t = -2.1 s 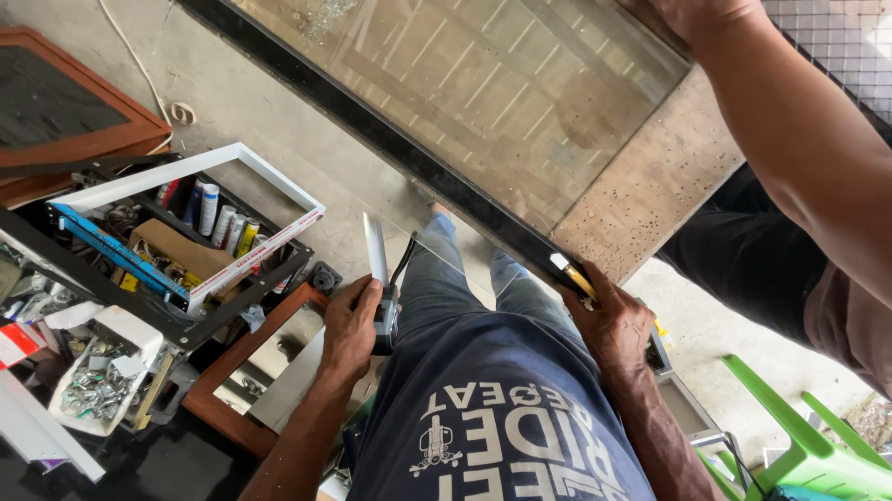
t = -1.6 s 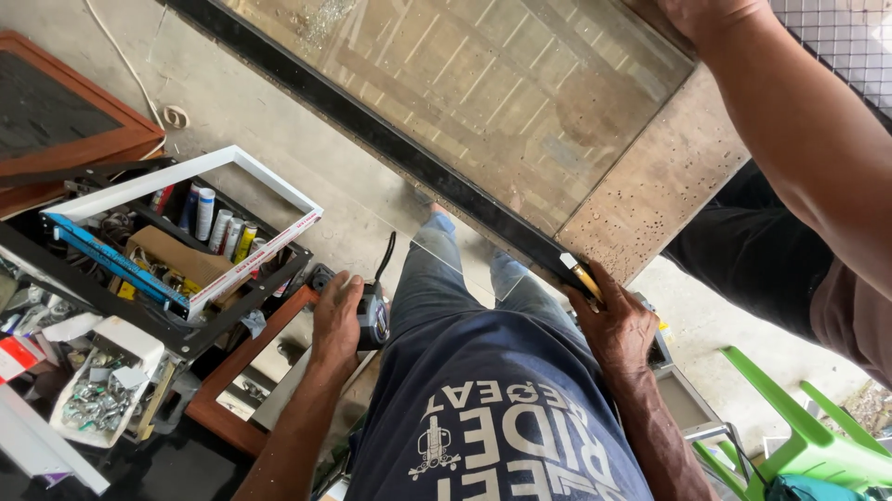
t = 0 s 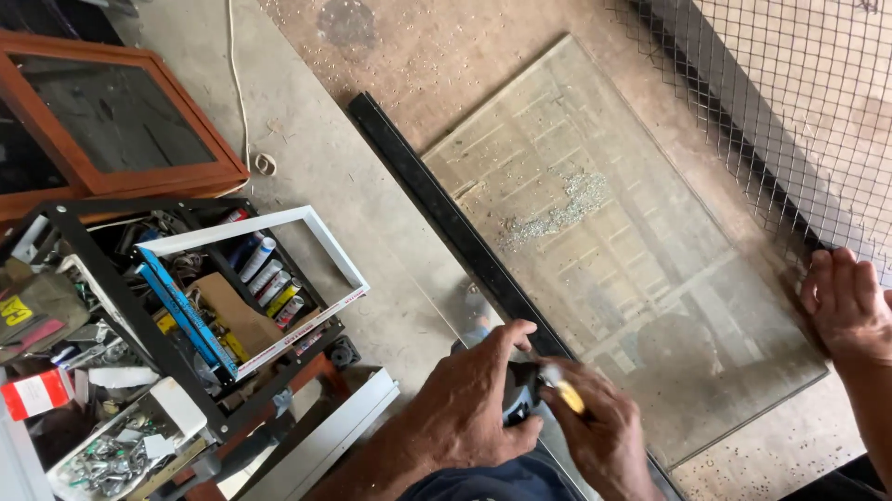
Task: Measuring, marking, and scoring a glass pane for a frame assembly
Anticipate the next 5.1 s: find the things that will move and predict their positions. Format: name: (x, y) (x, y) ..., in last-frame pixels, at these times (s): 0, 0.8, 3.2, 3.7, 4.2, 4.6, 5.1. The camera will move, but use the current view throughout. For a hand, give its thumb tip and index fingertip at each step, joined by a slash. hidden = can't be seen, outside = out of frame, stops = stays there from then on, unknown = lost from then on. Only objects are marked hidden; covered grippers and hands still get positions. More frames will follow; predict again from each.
tape measure: (519, 392) (284, 262) (288, 272) (288, 278) (286, 286) (285, 280) (284, 263)
yellow-handled glass cutter: (569, 395) (623, 8) hidden hidden hidden hidden (611, 31)
left hand: (533, 418)/(527, 327) (297, 253)/(303, 264) (295, 263)/(295, 259) (295, 266)/(295, 263) (295, 266)/(294, 260) stops
right hand: (544, 395)/(544, 363) (600, 16)/(624, 6) (595, 82)/(585, 81) unknown

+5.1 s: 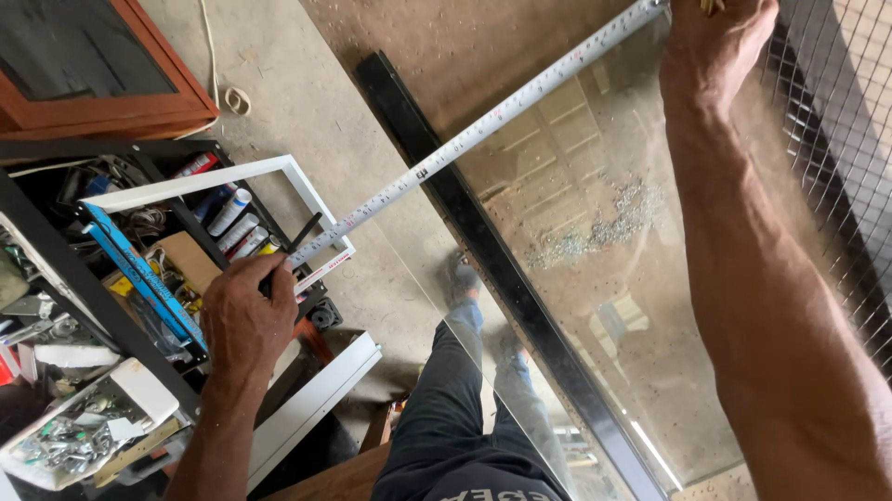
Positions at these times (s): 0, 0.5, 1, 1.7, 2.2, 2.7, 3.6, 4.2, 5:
tape measure: (273, 277) (273, 223) outside hidden hidden hidden hidden hidden hidden
yellow-handled glass cutter: (711, 6) outside outside (600, 83) outside outside outside outside outside
left hand: (287, 266)/(283, 255) (313, 213)/(255, 163) outside unknown
right hand: outside outside outside (587, 103)/(594, 92) outside/(701, 493) outside outside outside outside

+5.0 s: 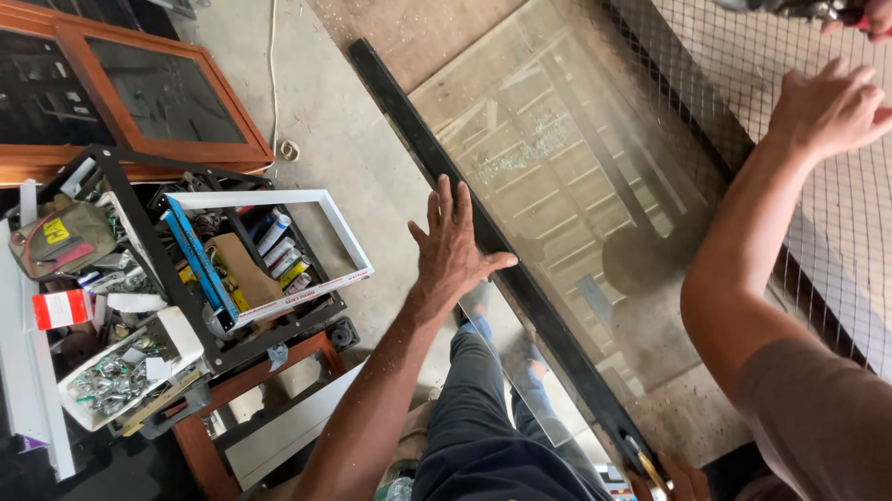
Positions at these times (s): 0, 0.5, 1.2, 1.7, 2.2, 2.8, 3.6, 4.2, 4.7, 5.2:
left hand: (518, 262)/(459, 185) (501, 236)/(440, 162) (498, 234)/(438, 161) (496, 233)/(437, 160) (496, 233)/(435, 161) (495, 232)/(433, 159) (493, 233)/(434, 160) (485, 223)/(427, 151) (488, 193)/(438, 139) (484, 198)/(438, 141)

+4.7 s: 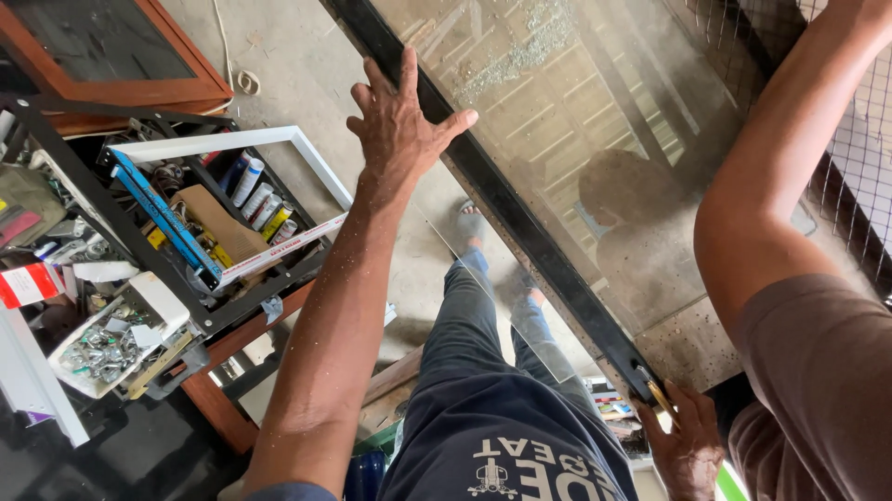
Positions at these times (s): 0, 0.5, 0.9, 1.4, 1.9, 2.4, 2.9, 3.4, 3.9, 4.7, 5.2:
left hand: (471, 115)/(405, 48) (467, 121)/(405, 51) (467, 122)/(405, 51) (503, 192)/(430, 98) (506, 212)/(439, 119) stops
right hand: (639, 404)/(666, 386) (638, 404)/(666, 386) (637, 404)/(666, 386) (634, 404)/(662, 387) (632, 402)/(663, 385) (633, 404)/(663, 384) (632, 402)/(663, 386) (633, 403)/(662, 386) (635, 403)/(644, 395) (630, 402)/(660, 384) (640, 402)/(637, 400)

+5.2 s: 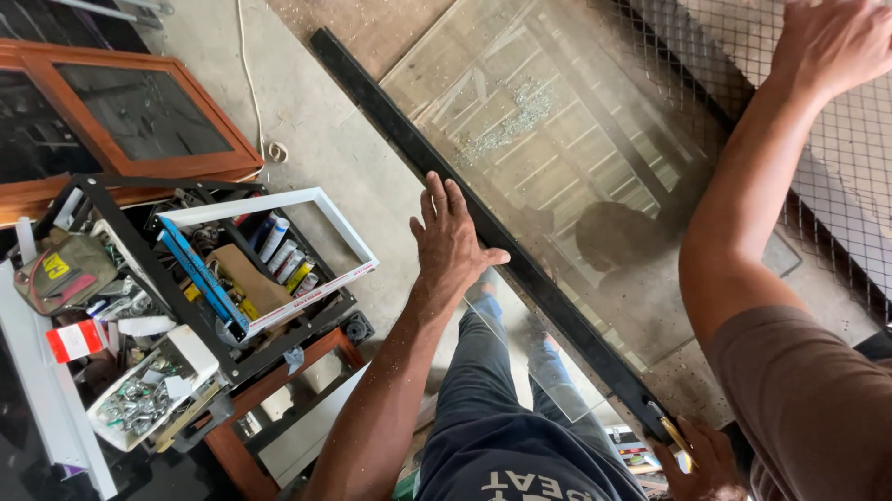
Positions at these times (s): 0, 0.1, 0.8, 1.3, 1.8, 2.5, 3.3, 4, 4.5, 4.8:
yellow-handled glass cutter: (675, 434) (674, 434) (677, 437) (670, 432) (666, 430) (668, 429) (667, 427) (672, 429) (682, 438) (707, 426)
left hand: (511, 260)/(446, 181) (511, 259)/(447, 181) (510, 260)/(446, 182) (506, 247)/(440, 177) (489, 238)/(428, 164) (491, 236)/(429, 163) (496, 241)/(434, 163) (497, 239)/(435, 162) (493, 239)/(430, 162) (524, 257)/(469, 209)
right hand: (657, 441)/(653, 439) (661, 440)/(656, 436) (652, 439)/(681, 422) (650, 434)/(651, 437) (644, 438)/(676, 420) (648, 438)/(678, 419) (651, 437)/(677, 419) (656, 436)/(682, 420) (662, 455)/(691, 431) (710, 455)/(711, 422)

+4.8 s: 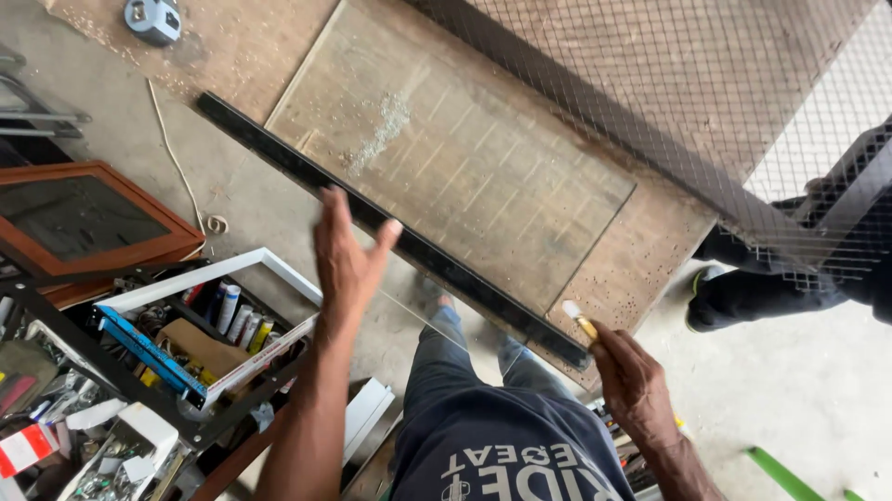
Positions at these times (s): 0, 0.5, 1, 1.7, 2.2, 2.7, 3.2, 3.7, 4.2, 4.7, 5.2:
yellow-handled glass cutter: (587, 327) (505, 318) (645, 315) (613, 284) (569, 287) (573, 264) (528, 295) (534, 269) (597, 264) (618, 273) (631, 319)
left hand: (403, 227)/(346, 199) (462, 299)/(472, 295) (556, 308)/(569, 319) (598, 264)/(610, 256) (559, 239)/(573, 230) (522, 231)/(549, 216) (514, 244)/(543, 226) (520, 239)/(521, 213) (405, 232)/(502, 205) (393, 231)/(502, 186) (397, 234)/(508, 189)
right hand: (593, 349)/(590, 323) (513, 356)/(509, 316) (648, 320)/(620, 310) (615, 303)/(595, 321) (566, 315)/(568, 328) (548, 297)/(537, 292) (521, 327)/(513, 325) (512, 303)/(507, 299) (543, 289)/(544, 265) (553, 296)/(560, 270) (523, 320)/(551, 301)

